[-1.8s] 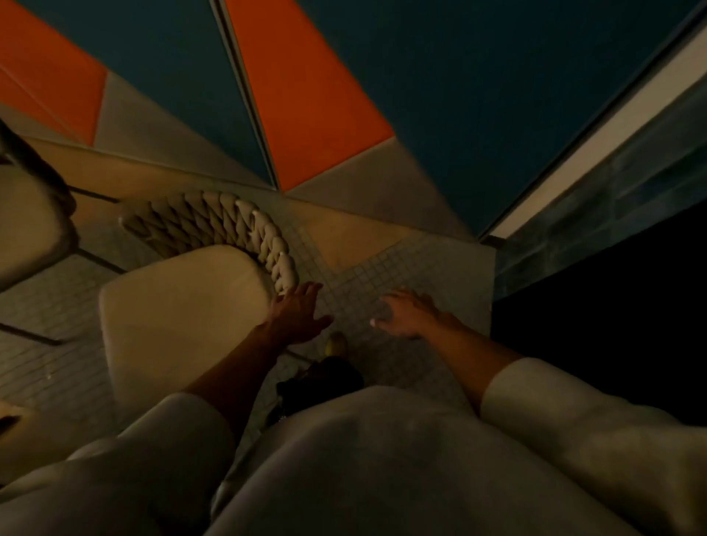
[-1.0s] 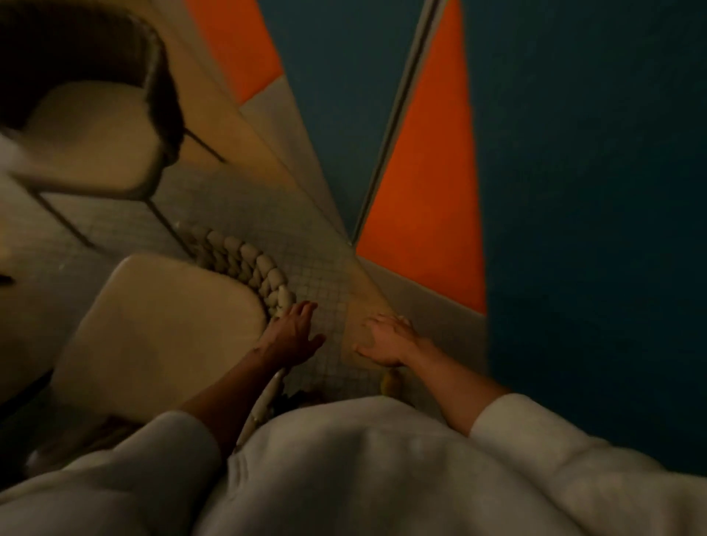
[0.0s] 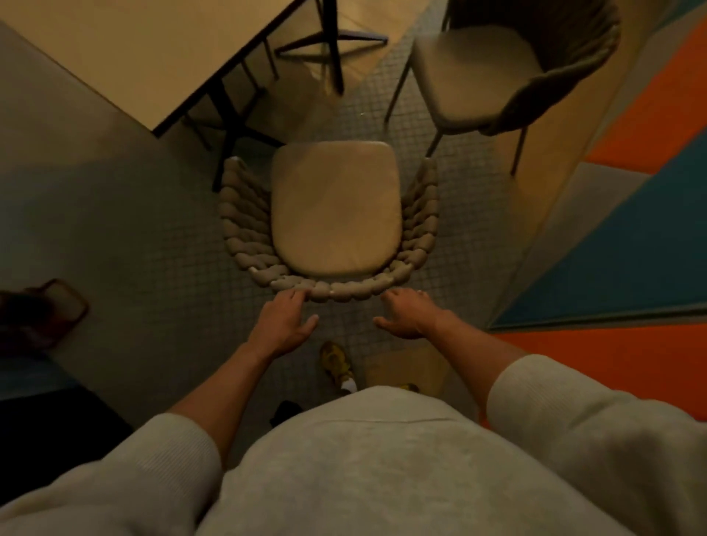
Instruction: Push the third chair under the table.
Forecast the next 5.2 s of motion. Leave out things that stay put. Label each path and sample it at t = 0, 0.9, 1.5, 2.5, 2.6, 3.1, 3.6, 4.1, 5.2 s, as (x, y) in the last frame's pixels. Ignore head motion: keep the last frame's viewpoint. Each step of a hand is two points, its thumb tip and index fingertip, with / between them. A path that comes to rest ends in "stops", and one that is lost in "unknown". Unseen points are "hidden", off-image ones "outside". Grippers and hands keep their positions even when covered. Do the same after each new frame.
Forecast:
beige chair with woven backrest: (335, 221) (333, 221) (333, 219) (334, 221) (335, 222) (335, 223) (341, 220) (349, 213) (355, 196)
left hand: (319, 318)/(311, 293) (308, 306)/(304, 271) (307, 302)/(307, 285) (241, 207)/(234, 207) (241, 211)/(224, 219) (248, 224)/(236, 232) (262, 235)/(244, 247) (295, 253)/(275, 273) (319, 240)/(302, 260)
right hand: (373, 317)/(382, 294) (342, 300)/(350, 275) (329, 287)/(341, 267) (415, 238)/(429, 254) (415, 236)/(428, 253) (417, 233)/(427, 249) (431, 217)/(448, 230) (445, 180)/(455, 190) (451, 150)/(466, 154)

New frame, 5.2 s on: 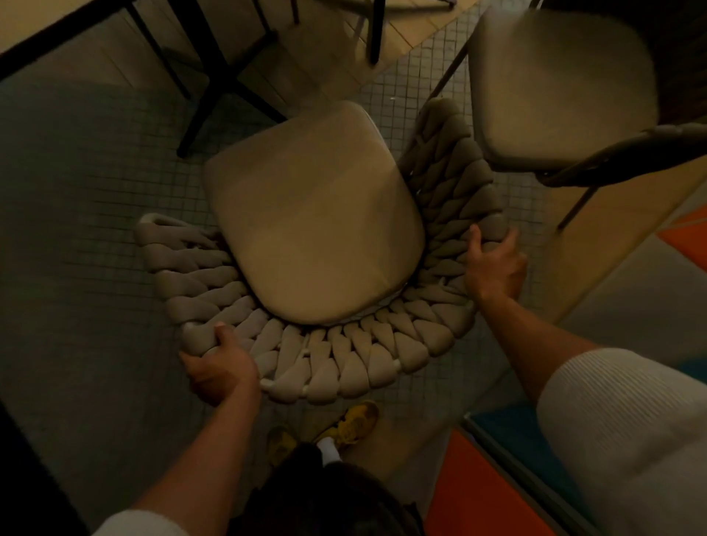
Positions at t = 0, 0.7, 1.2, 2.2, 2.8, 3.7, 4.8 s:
beige chair with woven backrest: (323, 238) (316, 262) (321, 256) (339, 217) (356, 201) (359, 206) (349, 195)
left hand: (218, 324)/(190, 343) (322, 367)/(306, 338) (370, 391)/(370, 357) (407, 345)/(392, 323) (414, 348)/(399, 316) (415, 346)/(394, 317) (385, 334)/(374, 299)
right hand: (477, 225)/(501, 233) (477, 231)/(510, 236) (429, 297)/(439, 276) (431, 293)/(444, 293) (428, 299)/(445, 298) (444, 307)/(441, 293) (473, 270)/(456, 241)

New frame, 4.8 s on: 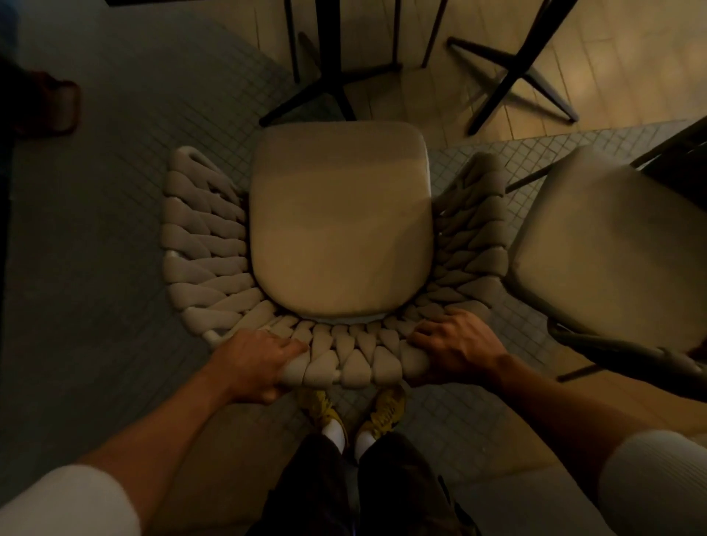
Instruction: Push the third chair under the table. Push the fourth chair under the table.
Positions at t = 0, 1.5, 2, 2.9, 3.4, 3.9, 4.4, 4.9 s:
beige chair with woven backrest: (340, 243) (333, 136) (339, 123) (332, 113) (329, 107) (332, 102) (359, 129) (359, 129)
left hand: (292, 385)/(307, 347) (285, 201)/(282, 189) (304, 177)/(298, 167) (309, 179)/(309, 165) (311, 180)/(305, 167) (312, 189)/(304, 169) (449, 220)/(450, 174) (654, 374)/(687, 311)
right hand: (409, 378)/(415, 341) (391, 191)/(395, 182) (412, 159)/(408, 153) (403, 174)/(419, 144) (415, 190)/(434, 127) (477, 230)/(473, 226) (669, 372)/outside (704, 410)/outside

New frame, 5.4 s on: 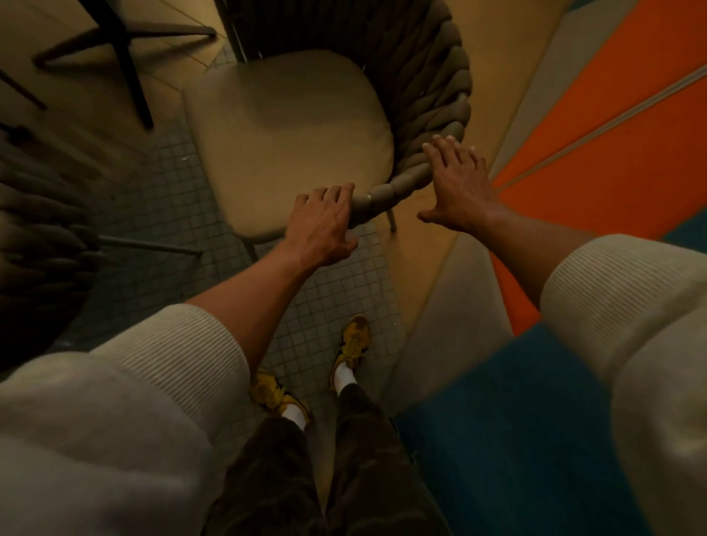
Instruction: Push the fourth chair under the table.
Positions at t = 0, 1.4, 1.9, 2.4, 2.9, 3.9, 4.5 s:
beige chair with woven backrest: (315, 133) (316, 144) (305, 138) (283, 122) (285, 120) (275, 130) (273, 130)
left hand: (356, 236)/(349, 183) (367, 212)/(366, 198) (281, 227)/(290, 213) (242, 217)/(240, 193) (360, 211)/(336, 203) (348, 212)/(337, 197) (350, 212)/(336, 195)
right hand: (418, 216)/(430, 142) (445, 120)/(485, 89) (400, 175)/(449, 160) (347, 182)/(400, 174) (422, 120)/(430, 122) (403, 97)/(406, 105) (393, 106)/(420, 110)

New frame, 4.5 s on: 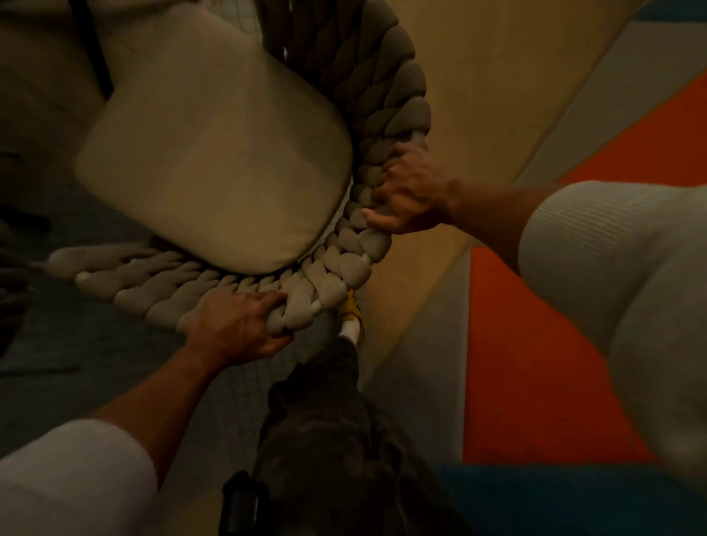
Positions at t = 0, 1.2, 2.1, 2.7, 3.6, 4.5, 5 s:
beige chair with woven backrest: (243, 155) (235, 164) (245, 162) (194, 115) (122, 73) (114, 77) (107, 76)
left hand: (292, 333)/(285, 298) (305, 326)/(279, 285) (375, 305)/(341, 274) (303, 251)/(284, 227) (238, 200)/(220, 185) (226, 208)/(211, 193) (228, 195)/(194, 210)
right hand: (364, 210)/(401, 207) (388, 252)/(370, 207) (419, 203)/(395, 184) (358, 166)/(340, 151) (296, 130)/(283, 113) (279, 135)/(268, 117) (243, 141)/(264, 116)

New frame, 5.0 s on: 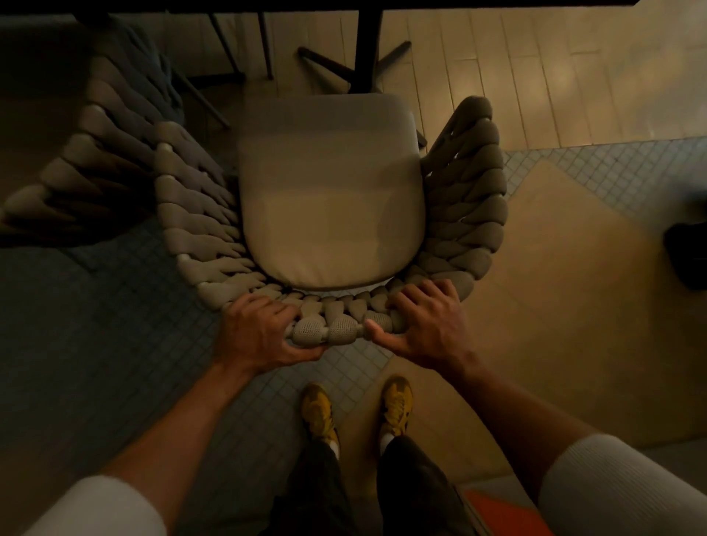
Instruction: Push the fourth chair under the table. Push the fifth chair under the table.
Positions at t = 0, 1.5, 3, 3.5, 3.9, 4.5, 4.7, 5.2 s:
beige chair with woven backrest: (331, 212) (316, 204) (338, 107) (357, 97) (361, 93) (332, 83) stops
left hand: (324, 341)/(292, 321) (286, 324)/(263, 302) (328, 223)/(303, 209) (326, 224)/(315, 203) (329, 225)/(314, 205) (136, 353)/(138, 350) (18, 409)/(30, 403) outside
right hand: (370, 320)/(398, 310) (342, 296)/(365, 305) (377, 188)/(393, 205) (378, 192)/(399, 208) (384, 190)/(395, 209) (295, 194)/(313, 203) (209, 171)/(238, 193) (39, 136)/(92, 157)

